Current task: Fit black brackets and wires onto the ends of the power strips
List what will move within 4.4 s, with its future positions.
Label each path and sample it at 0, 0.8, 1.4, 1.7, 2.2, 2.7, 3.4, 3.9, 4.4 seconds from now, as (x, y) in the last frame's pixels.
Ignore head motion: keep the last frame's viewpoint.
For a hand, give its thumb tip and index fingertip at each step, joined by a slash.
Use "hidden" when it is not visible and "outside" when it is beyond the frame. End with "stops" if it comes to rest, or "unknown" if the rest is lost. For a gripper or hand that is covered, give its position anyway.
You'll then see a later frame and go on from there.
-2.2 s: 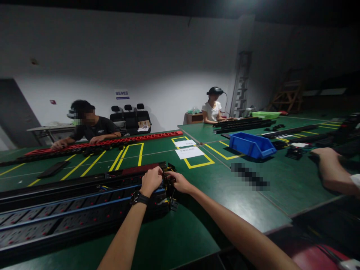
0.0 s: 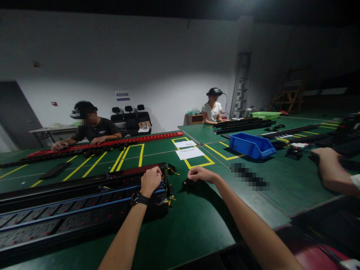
small black bracket with yellow wires: (185, 184) (191, 176) (196, 170) stops
flat black bracket with yellow wire: hidden hidden hidden hidden hidden hidden (166, 211) (189, 199) hidden
right hand: (188, 179)/(190, 180) (187, 168)/(188, 171) (176, 204)/(169, 200) (174, 201)/(167, 200) (174, 201)/(166, 201) (173, 199)/(165, 200) (172, 200)/(164, 198) (182, 208)/(182, 203) (194, 191)/(190, 190)

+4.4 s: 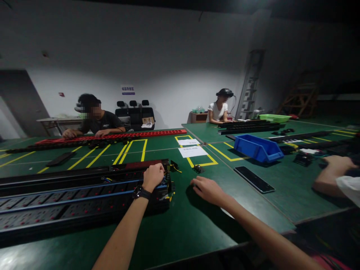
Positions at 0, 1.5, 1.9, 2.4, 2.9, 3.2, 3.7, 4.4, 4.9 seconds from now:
left hand: (160, 171)/(163, 172) (164, 180)/(164, 181) (162, 174)/(162, 178) (165, 171)/(165, 171) (170, 175)/(169, 175) (173, 177)/(172, 177) (177, 178)/(175, 178) (170, 171)/(167, 177) (167, 170)/(162, 184)
right hand: (196, 189)/(192, 188) (213, 162)/(211, 161) (210, 164)/(212, 163) (206, 168)/(212, 168) (207, 169)/(211, 168) (194, 161)/(194, 166) (176, 179)/(174, 179) (204, 164)/(204, 166) (206, 168)/(205, 170)

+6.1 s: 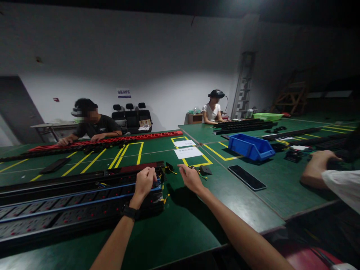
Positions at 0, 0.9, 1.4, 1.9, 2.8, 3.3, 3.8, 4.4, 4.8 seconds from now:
flat black bracket with yellow wire: (205, 171) (205, 171) (205, 171) (205, 171) (205, 171) (205, 171) (205, 171) (205, 171) (188, 162)
left hand: (154, 168)/(155, 179) (150, 175)/(154, 179) (156, 174)/(159, 176) (151, 179)/(155, 178) (163, 184)/(163, 184) (159, 176)/(160, 179) (159, 179)/(160, 178) (151, 176)/(157, 172) (146, 177)/(151, 179)

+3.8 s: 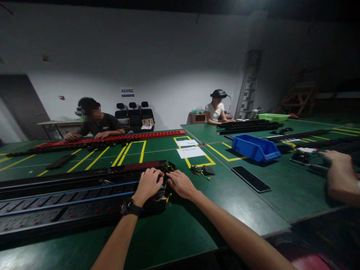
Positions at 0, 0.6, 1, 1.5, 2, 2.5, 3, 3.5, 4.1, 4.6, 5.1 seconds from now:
flat black bracket with yellow wire: (209, 171) (209, 171) (190, 161) (199, 162) (198, 165) (199, 168) (199, 169) (198, 169) (208, 172) stops
small black bracket with yellow wires: (172, 167) (172, 167) (172, 167) (172, 167) (172, 167) (172, 167) (172, 167) (172, 167) (170, 166) (176, 167) (179, 163)
left hand: (162, 178)/(162, 176) (153, 174)/(160, 170) (148, 175)/(153, 177) (151, 176)/(155, 179) (152, 177)/(157, 179) stops
right hand: (168, 180)/(165, 175) (172, 174)/(169, 176) (193, 160)/(190, 159) (201, 161)/(199, 160) (200, 164)/(198, 162) (200, 163)/(199, 163) (201, 166)/(201, 165) (200, 164)/(199, 162) (176, 164)/(175, 164) (180, 165)/(180, 168) (173, 173)/(173, 174)

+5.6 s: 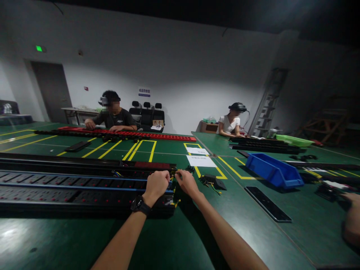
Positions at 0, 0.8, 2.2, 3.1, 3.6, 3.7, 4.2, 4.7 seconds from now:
right hand: (177, 175)/(176, 174) (173, 176)/(171, 176) (179, 179)/(181, 182) (209, 174)/(205, 178) (199, 188)/(192, 182) (201, 188)/(194, 187) (204, 188)/(200, 184) (203, 187)/(199, 184)

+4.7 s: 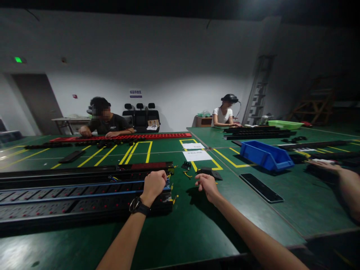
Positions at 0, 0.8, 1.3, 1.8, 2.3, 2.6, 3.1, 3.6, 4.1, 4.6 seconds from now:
left hand: (161, 179)/(165, 181) (160, 177)/(164, 181) (160, 177)/(164, 180) (166, 169)/(163, 178) stops
right hand: (200, 181)/(196, 179) (199, 181)/(195, 179) (198, 180)/(195, 179) (211, 166)/(210, 171) (210, 166)/(207, 173) (202, 178)/(200, 176) (201, 181)/(200, 181) (197, 178)/(196, 180) (171, 187)/(172, 190) (173, 189)/(174, 191)

